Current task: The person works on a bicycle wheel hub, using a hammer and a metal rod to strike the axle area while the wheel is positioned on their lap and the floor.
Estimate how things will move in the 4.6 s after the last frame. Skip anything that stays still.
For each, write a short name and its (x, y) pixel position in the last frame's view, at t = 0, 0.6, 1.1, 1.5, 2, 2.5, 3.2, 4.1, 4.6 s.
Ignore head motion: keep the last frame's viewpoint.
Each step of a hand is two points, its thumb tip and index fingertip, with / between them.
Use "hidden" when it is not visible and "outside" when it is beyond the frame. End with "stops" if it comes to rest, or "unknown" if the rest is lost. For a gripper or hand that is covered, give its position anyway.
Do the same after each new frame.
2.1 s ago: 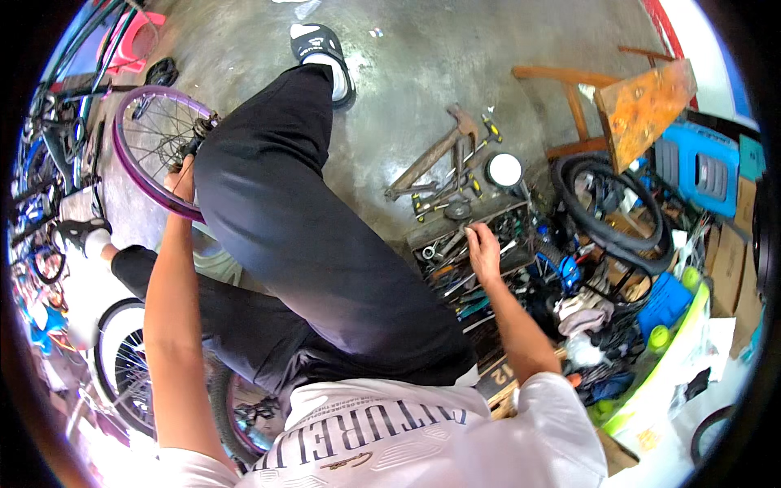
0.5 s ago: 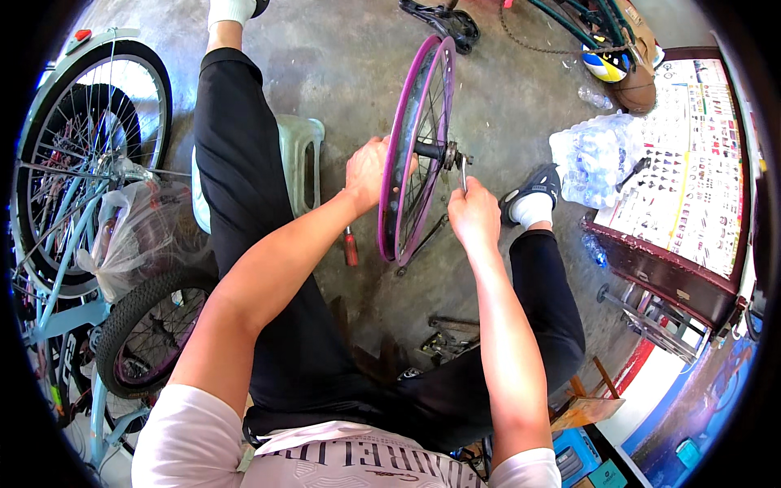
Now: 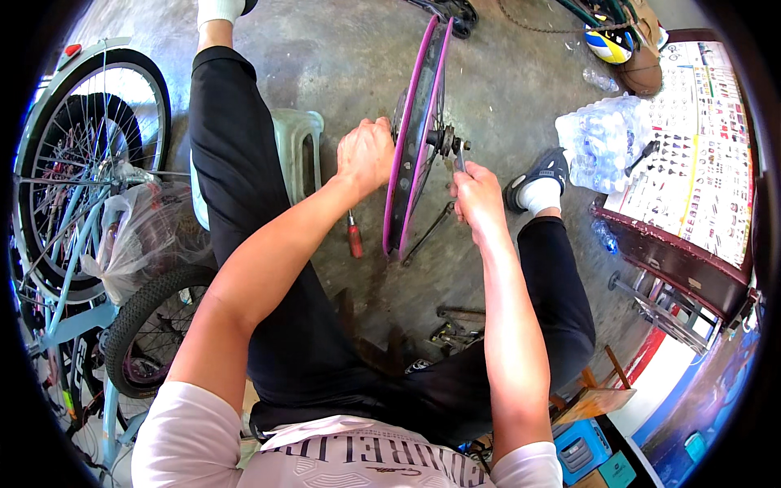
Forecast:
purple bicycle wheel: (420, 138) (424, 139) (425, 141) (418, 142) (393, 132) (394, 135) (400, 126) (428, 137) (436, 139)
silver open-end wrench: (460, 162) (462, 163) (460, 165) (454, 164) (457, 179) (451, 175) (443, 217) (453, 232) (458, 239)
left hand: (402, 141)/(382, 139) (407, 144)/(385, 138) (407, 144)/(386, 139) (404, 150)/(379, 144) (403, 136)/(380, 141) (403, 140)/(378, 145) (405, 131)/(381, 123) (347, 143)/(346, 155) (377, 236)/(369, 230)
right hand: (460, 176)/(452, 181) (461, 177)/(457, 182) (461, 181)/(456, 186) (443, 181)/(448, 180) (450, 194)/(450, 183) (446, 191)/(448, 178) (433, 207)/(423, 210) (496, 199)/(478, 203) (468, 237)/(465, 238)

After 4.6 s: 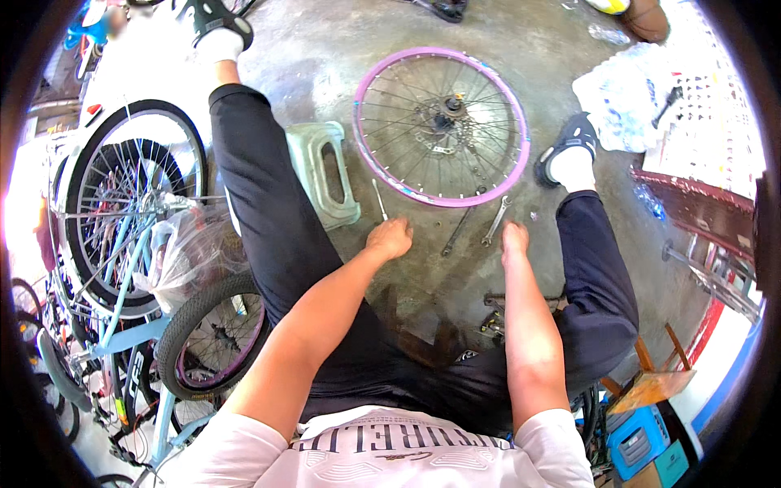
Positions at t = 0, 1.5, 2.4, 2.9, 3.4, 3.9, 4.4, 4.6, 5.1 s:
claw hammer with wooden handle: hidden (471, 389) (592, 371) (437, 209) (371, 248) (376, 189) (398, 162) (392, 151) (400, 136)
left hand: (411, 231)/(404, 226) (393, 241)/(389, 232) (441, 206)/(445, 191) (467, 189)/(445, 211) (393, 239)/(379, 250) (397, 190)/(382, 186) (414, 167)/(404, 167) (413, 157)/(401, 157) (409, 140)/(399, 135)
right hand: (506, 220)/(504, 222) (479, 375)/(472, 380) (572, 382)/(573, 368) (578, 365)/(577, 353) (543, 311)/(539, 313) (557, 333)/(557, 343) (550, 354)/(561, 359) (547, 357)/(561, 357) (569, 385)/(567, 378)

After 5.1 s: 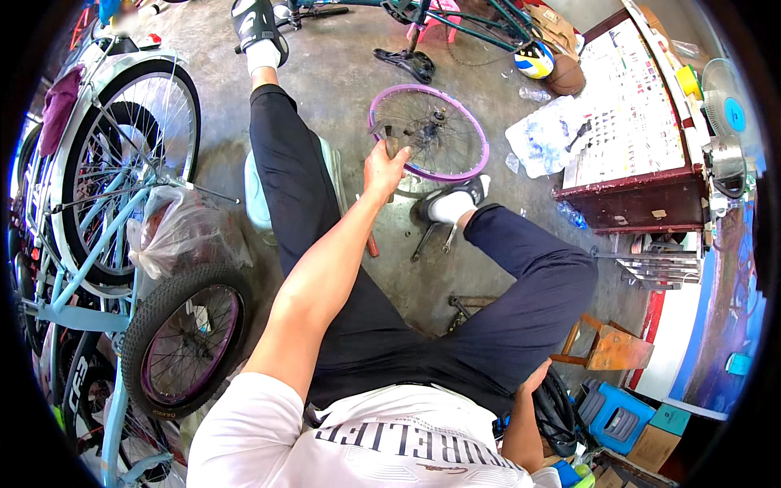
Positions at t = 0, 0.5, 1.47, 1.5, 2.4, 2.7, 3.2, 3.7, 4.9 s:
claw hammer with wooden handle: (390, 149) (379, 155) (380, 180) (381, 180) (380, 152) (387, 148) (395, 142) (399, 135) (441, 140)
large brown-handled screwdriver: hidden hidden hidden hidden (480, 162) (450, 162) (455, 156) (460, 139) (456, 142)
left hand: (398, 151)/(387, 150) (394, 159)/(384, 160) (392, 188)/(379, 190) (392, 187)/(379, 190) (397, 158)/(380, 161) (399, 155)/(385, 155) (404, 150)/(389, 146) (405, 143)/(391, 139) (428, 152)/(426, 130)
right hand: (536, 352)/(531, 353) (519, 357)/(525, 359) (505, 367)/(511, 365) (505, 366)/(511, 363) (473, 169)/(478, 151) (444, 174)/(447, 154) (448, 167)/(452, 148) (455, 148)/(461, 135) (446, 149)/(455, 134)

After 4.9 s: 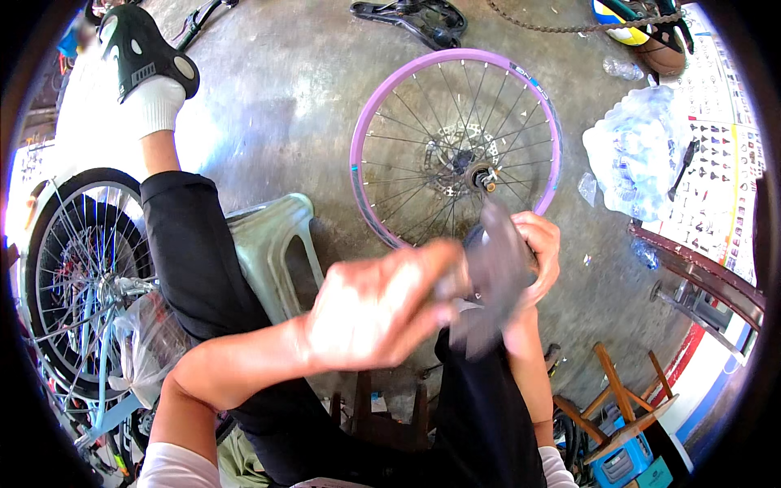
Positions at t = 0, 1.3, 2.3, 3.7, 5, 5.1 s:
claw hammer with wooden handle: (470, 278) (495, 344) (528, 322) (550, 378) (539, 334) (543, 362)
large brown-handled screwdriver: (512, 238) (508, 241) (521, 207) (524, 209) (517, 211) (520, 214)
left hand: (435, 308)/(440, 250) (457, 370)/(481, 311) (486, 341)/(509, 280) (516, 386)/(544, 337) (506, 366)/(515, 307) (507, 387)/(527, 334)
right hand: (490, 246)/(513, 226) (493, 241)/(513, 222) (502, 214)/(519, 192) (508, 210)/(523, 192) (501, 217)/(519, 194) (508, 216)/(525, 198)

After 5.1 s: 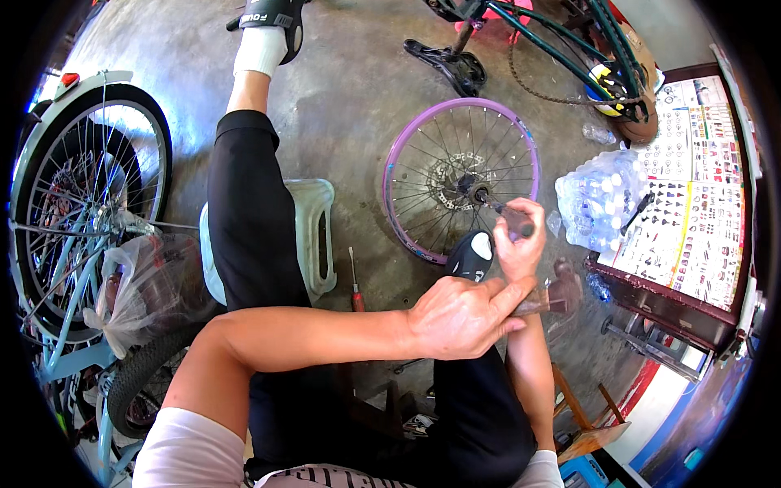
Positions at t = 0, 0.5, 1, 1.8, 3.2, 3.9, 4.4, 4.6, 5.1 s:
claw hammer with wooden handle: (538, 300) (527, 306) (525, 305) (526, 309) (478, 265) (468, 274) (470, 279) (475, 279) (483, 291)
large brown-handled screwdriver: (514, 218) (514, 230) (499, 240) (511, 216) (488, 231) (481, 230) (459, 244) (467, 239) (506, 222)
left hand: (511, 326)/(528, 277) (499, 331)/(516, 289) (500, 330)/(515, 289) (500, 333)/(517, 288) (460, 294)/(467, 257) (450, 301)/(448, 270) (449, 297)/(448, 270) (453, 297)/(452, 268) (460, 310)/(468, 274)
right hand: (505, 220)/(519, 207) (504, 234)/(519, 219) (492, 241)/(502, 226) (496, 212)/(519, 209) (469, 220)/(491, 217) (459, 220)/(485, 218) (438, 256)/(444, 244) (448, 259)/(453, 244) (503, 227)/(495, 206)

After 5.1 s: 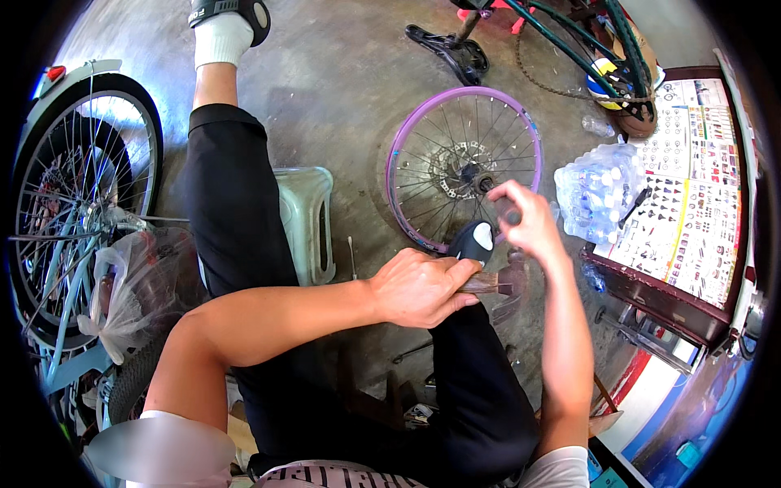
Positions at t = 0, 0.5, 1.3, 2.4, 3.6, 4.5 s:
claw hammer with wooden handle: (488, 283) (484, 269) (481, 269) (461, 279) (422, 231) (427, 231)
large brown-handled screwdriver: (509, 212) (532, 178) (540, 181) (486, 248) (557, 209) (536, 199)
left hand: (465, 302)/(473, 266) (462, 292)/(466, 258) (461, 289)/(461, 258) (439, 294)/(432, 270) (410, 247)/(395, 229) (411, 245)/(399, 226)
right hand: (505, 217)/(498, 196) (530, 192)/(525, 169) (535, 189)/(536, 169) (482, 254)/(481, 236) (542, 205)/(549, 198) (523, 183)/(527, 188)

